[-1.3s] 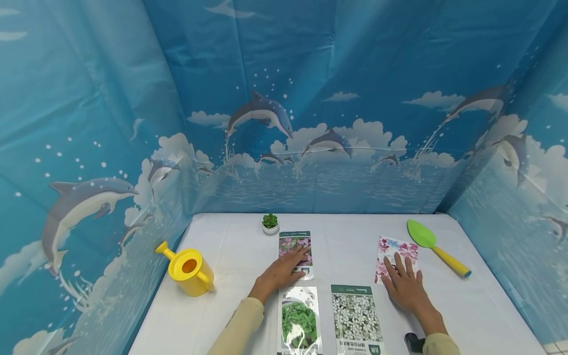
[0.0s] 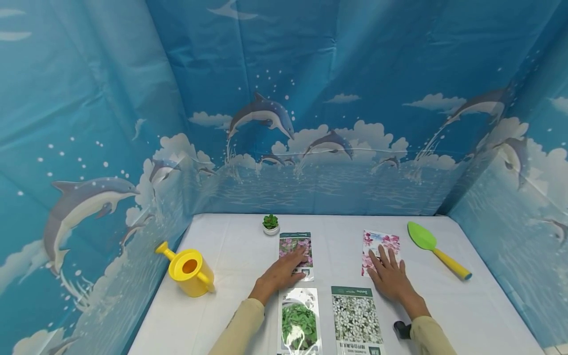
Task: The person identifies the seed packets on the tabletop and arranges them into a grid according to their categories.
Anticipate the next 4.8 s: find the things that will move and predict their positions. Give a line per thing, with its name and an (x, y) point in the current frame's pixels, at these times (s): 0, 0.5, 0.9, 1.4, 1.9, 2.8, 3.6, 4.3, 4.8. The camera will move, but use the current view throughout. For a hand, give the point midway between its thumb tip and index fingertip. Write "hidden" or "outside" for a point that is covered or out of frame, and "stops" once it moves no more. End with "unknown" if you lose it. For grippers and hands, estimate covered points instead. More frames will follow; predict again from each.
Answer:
pink blossom seed packet: (381, 254) (373, 252) (366, 250) (358, 249) (352, 250) (342, 252) (337, 253) stops
right hand: (377, 261) (370, 257) (364, 256) (357, 255) (349, 255) (341, 258) stops

